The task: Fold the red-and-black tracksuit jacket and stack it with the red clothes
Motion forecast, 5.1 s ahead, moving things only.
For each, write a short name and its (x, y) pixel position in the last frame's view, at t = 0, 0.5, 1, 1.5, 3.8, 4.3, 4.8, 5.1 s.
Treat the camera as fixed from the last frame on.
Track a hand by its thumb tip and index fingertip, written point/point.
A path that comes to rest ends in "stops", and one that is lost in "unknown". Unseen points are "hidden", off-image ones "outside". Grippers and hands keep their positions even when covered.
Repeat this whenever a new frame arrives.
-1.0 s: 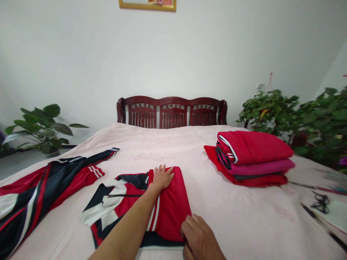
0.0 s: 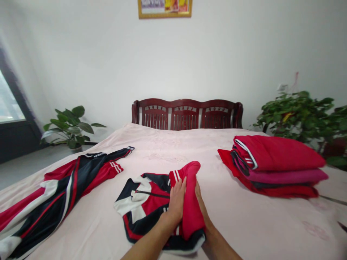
red-and-black tracksuit jacket: (165, 208) (163, 199) (149, 203) (153, 203) (278, 148) (275, 147) (278, 149) (278, 149)
left hand: (189, 192)/(189, 182) (159, 173)/(168, 175) (160, 225)/(162, 199) (150, 245)/(169, 226) unknown
right hand: (190, 184)/(189, 173) (159, 183)/(164, 171) (160, 191)/(160, 181) (173, 173)/(177, 169) (292, 151)/(306, 154) (242, 145)/(246, 140) unknown

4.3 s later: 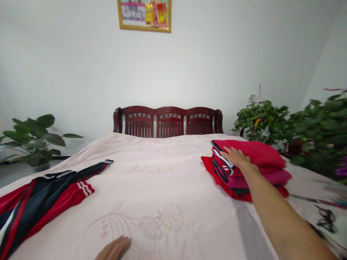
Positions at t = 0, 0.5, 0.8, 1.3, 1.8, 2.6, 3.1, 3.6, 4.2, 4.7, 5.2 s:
red tracksuit jacket with navy sleeves and blue badge: (33, 202) (33, 202) (33, 202) (33, 202) (33, 202) (33, 202) outside (30, 232) (86, 223) (88, 220) (88, 220)

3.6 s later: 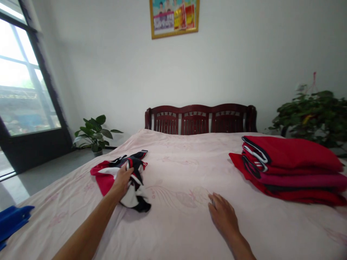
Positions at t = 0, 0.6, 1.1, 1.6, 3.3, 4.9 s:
red tracksuit jacket with navy sleeves and blue badge: (124, 181) (144, 186) (144, 185) (144, 185) (160, 188) (190, 187)
left hand: (140, 167)/(141, 165) (155, 199)/(158, 192) stops
right hand: (212, 203)/(210, 196) (215, 202)/(210, 197) (214, 203)/(210, 198) (214, 203)/(209, 198) (163, 203)/(161, 184) (213, 153)/(211, 148)

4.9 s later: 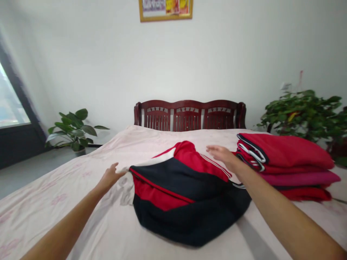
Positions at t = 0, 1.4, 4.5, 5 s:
red tracksuit jacket with navy sleeves and blue badge: (184, 189) (171, 177) (197, 215) (204, 198)
left hand: (127, 169)/(120, 163) (120, 180)/(116, 170) (144, 183)/(145, 180) (145, 154)/(145, 157)
right hand: (209, 152)/(207, 146) (203, 110)/(204, 107) (262, 223)/(246, 209) unknown

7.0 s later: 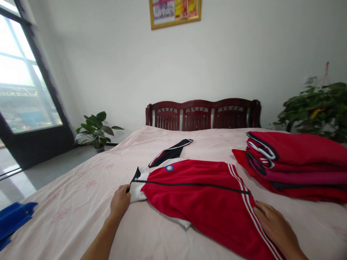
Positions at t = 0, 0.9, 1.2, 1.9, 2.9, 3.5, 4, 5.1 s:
red tracksuit jacket with navy sleeves and blue badge: (195, 194) (197, 192) (189, 186) (176, 177) (178, 179) (175, 176) (183, 186) (198, 195)
left hand: (126, 193)/(131, 187) (137, 189)/(139, 182) (182, 214)/(191, 193) unknown
right hand: (256, 207)/(252, 203) (247, 211)/(246, 202) (236, 161)/(234, 157) (197, 191)/(201, 182) (190, 164)/(189, 151) (207, 169)/(205, 164) (242, 191)/(239, 193) (259, 206)/(250, 207)

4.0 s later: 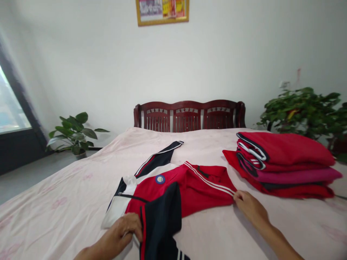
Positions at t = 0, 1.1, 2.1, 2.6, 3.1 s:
red tracksuit jacket with navy sleeves and blue badge: (173, 196) (190, 206) (188, 212) (186, 207) hidden
left hand: (138, 227)/(143, 240) (136, 193)/(136, 185) (122, 202)/(122, 190) (139, 171)/(135, 172) unknown
right hand: (236, 196)/(233, 198) (255, 214)/(245, 215) (239, 199)/(234, 187) (202, 198)/(202, 187) (207, 187)/(202, 184)

